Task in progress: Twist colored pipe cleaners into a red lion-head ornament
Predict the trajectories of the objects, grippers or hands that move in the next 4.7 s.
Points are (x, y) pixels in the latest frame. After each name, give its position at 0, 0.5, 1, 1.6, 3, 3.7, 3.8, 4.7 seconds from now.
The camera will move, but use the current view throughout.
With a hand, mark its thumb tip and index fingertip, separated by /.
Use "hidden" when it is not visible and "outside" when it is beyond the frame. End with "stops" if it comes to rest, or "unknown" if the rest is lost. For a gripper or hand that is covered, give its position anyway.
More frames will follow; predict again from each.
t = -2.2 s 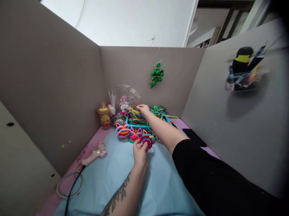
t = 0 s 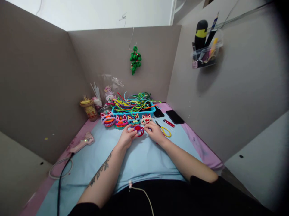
purple pipe cleaner: hidden (161, 136) (167, 140) (166, 139) (161, 134) (169, 140) (169, 140) hidden
right hand: (146, 128)/(144, 129) (144, 130)/(143, 131) (140, 132)/(140, 129) (140, 132)/(140, 131) (143, 133)/(142, 133) (143, 133)/(143, 132) (143, 132)/(143, 132) (144, 131)/(145, 132)

